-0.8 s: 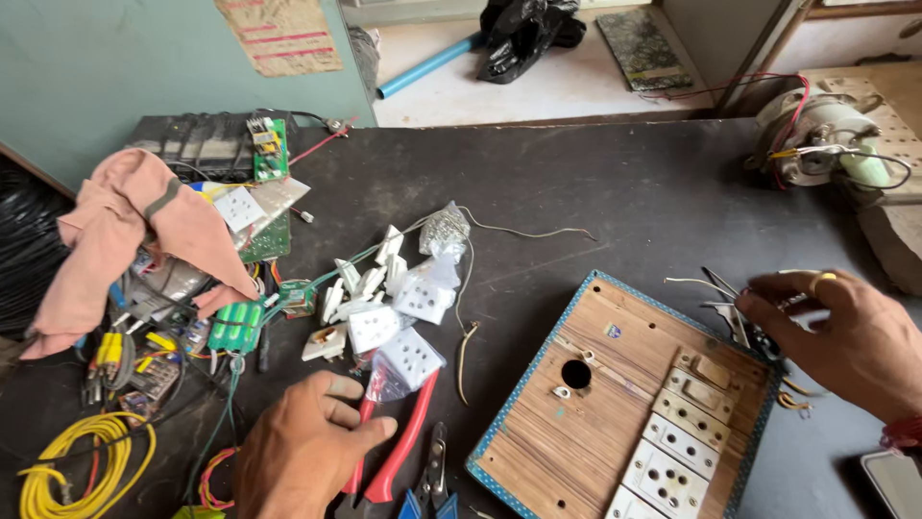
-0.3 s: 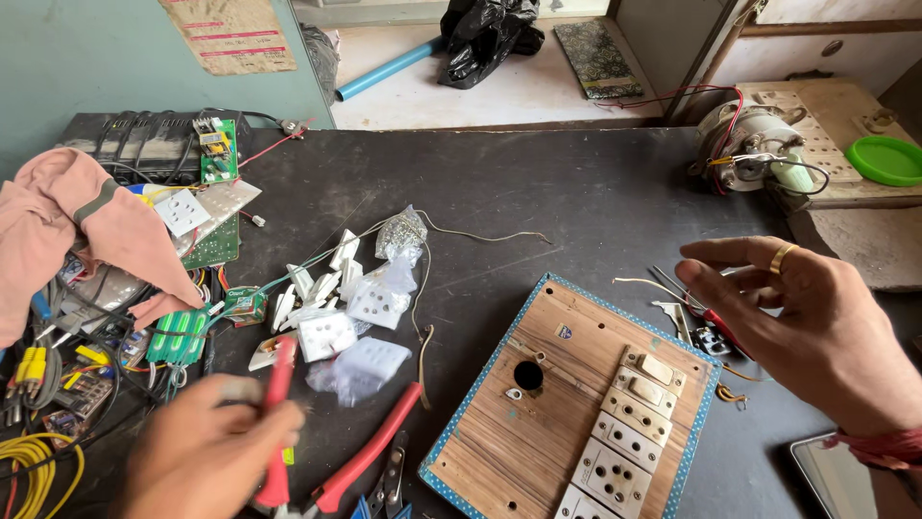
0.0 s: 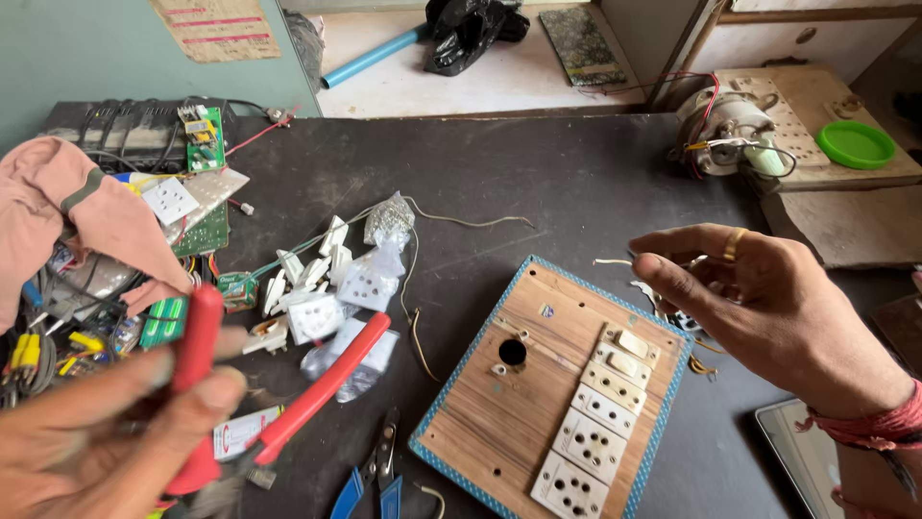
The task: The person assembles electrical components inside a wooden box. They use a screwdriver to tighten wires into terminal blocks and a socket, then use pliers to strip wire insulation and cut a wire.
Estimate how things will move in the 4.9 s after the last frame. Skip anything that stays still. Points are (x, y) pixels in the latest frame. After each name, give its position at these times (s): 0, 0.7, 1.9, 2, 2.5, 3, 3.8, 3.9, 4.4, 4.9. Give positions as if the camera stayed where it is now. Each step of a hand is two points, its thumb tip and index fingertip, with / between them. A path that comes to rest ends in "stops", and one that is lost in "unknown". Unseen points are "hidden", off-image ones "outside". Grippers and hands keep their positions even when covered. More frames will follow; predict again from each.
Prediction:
red-handled pliers: (230, 440) (693, 399) (798, 210) (836, 213) (748, 288) (748, 302) (679, 372) (634, 382) (556, 319) (541, 331)
long green wire: (248, 275) (248, 275) (252, 296) (245, 310) stops
left hand: (219, 393)/(219, 348) (596, 429)/(673, 376) (282, 364)/(259, 378) (294, 394)/(276, 389) (517, 380)/(507, 361) (457, 308)/(412, 268) (525, 417)/(463, 342) (505, 394)/(464, 338) (479, 350)/(467, 351) (480, 344)/(474, 342)
right hand: (647, 273)/(635, 255) (603, 346)/(551, 352) (736, 294)/(736, 278) (753, 289)/(766, 280) (760, 334)/(798, 355) (764, 344)/(806, 370) (697, 418)/(696, 391) (656, 419)/(643, 376) (645, 320)/(608, 317) (627, 317)/(596, 296)

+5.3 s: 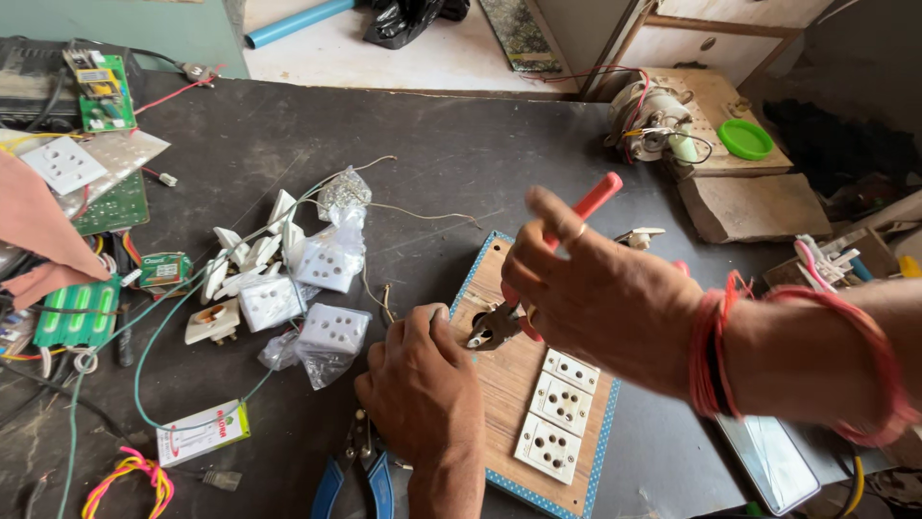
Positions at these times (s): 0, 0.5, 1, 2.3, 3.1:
red-handled pliers: (516, 313) (621, 275) (533, 395) (508, 404) (514, 403)
left hand: (440, 318)/(432, 313) (440, 314)/(431, 306) (405, 316)/(398, 306) (405, 300)/(393, 305) (396, 294)/(395, 316)
right hand: (577, 302)/(548, 281) (644, 308)/(685, 293) (566, 398)/(542, 444) (536, 398)/(486, 421) (545, 391)/(498, 442)

